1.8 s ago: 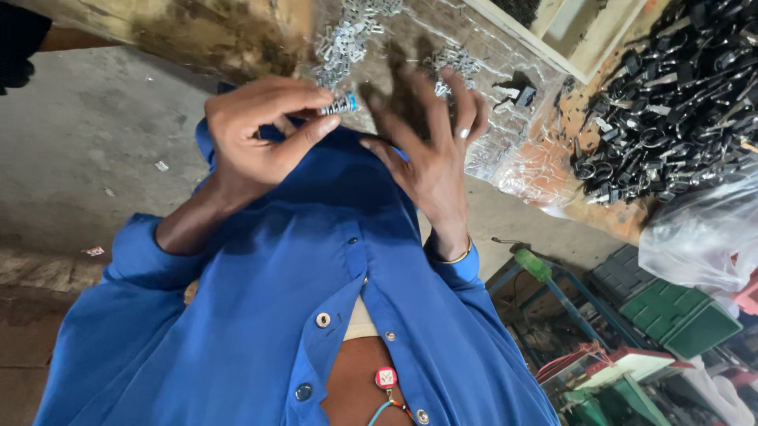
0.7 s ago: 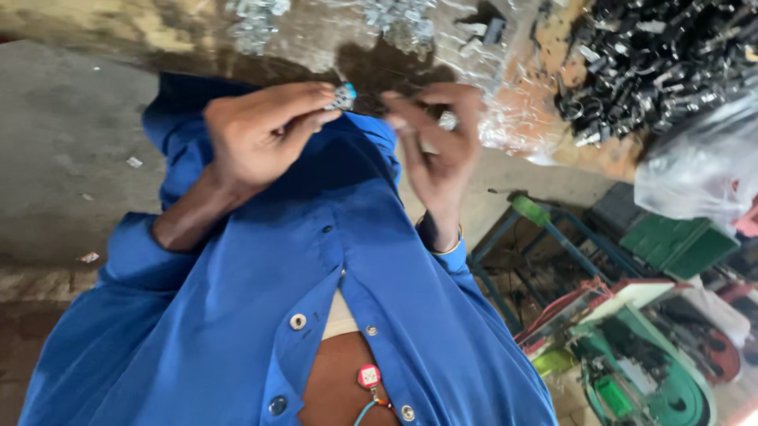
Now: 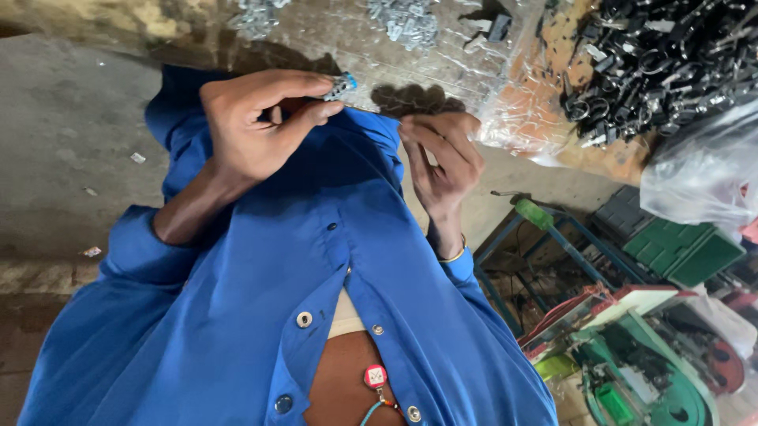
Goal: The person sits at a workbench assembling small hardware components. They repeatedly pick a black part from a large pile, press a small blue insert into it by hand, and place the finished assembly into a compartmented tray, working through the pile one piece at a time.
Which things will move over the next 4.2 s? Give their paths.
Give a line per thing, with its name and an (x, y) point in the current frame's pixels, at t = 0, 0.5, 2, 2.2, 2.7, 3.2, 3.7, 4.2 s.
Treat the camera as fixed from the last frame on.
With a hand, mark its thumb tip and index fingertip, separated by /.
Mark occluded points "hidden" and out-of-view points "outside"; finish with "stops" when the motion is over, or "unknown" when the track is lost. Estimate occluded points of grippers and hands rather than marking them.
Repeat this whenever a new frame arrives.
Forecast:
right hand: (401, 130)/(409, 124) (351, 98)/(365, 91) (350, 99)/(366, 88) (356, 109)/(363, 101) (456, 114)/(484, 91) (428, 132)/(449, 120) (426, 129)/(438, 124) (364, 108)/(379, 97)

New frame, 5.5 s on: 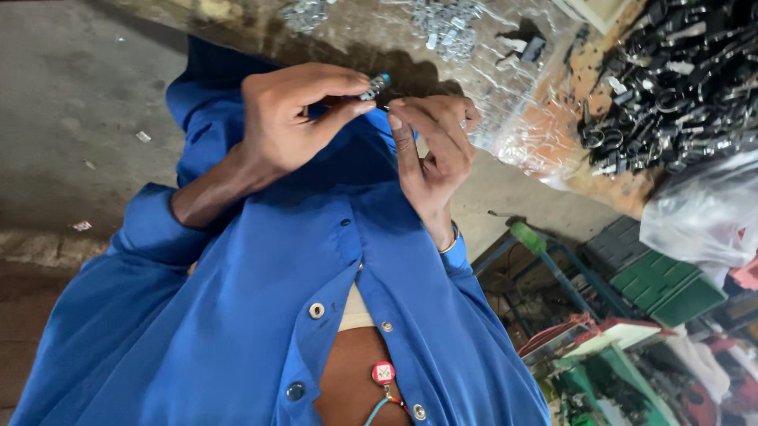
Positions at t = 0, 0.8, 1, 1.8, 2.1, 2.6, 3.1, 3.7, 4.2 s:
small metal lock cylinder with blue cap: (375, 86) (311, 50) (306, 47) (307, 52) (325, 60) (344, 68) (336, 79) (327, 94) (367, 96)
left hand: (365, 102)/(360, 81) (307, 71)/(290, 50) (300, 65)/(282, 44) (304, 69)/(284, 51) (317, 79)/(302, 59) (334, 87)/(326, 65) (308, 101)/(307, 88) (329, 98)/(318, 78) (363, 100)/(363, 82)
right hand: (391, 115)/(402, 110) (344, 59)/(362, 13) (335, 70)/(370, 14) (332, 87)/(360, 36) (360, 97)/(369, 86) (351, 86)/(401, 46) (304, 105)/(324, 68) (506, 48)/(541, 13) (537, 138)/(544, 119)

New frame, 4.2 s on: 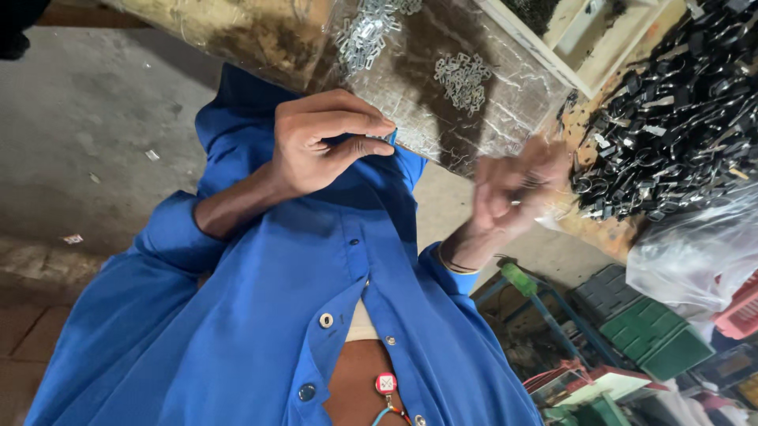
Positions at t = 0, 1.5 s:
left hand: (383, 140)/(386, 125) (373, 170)/(370, 143)
right hand: (532, 184)/(538, 168) (650, 121)/(686, 110)

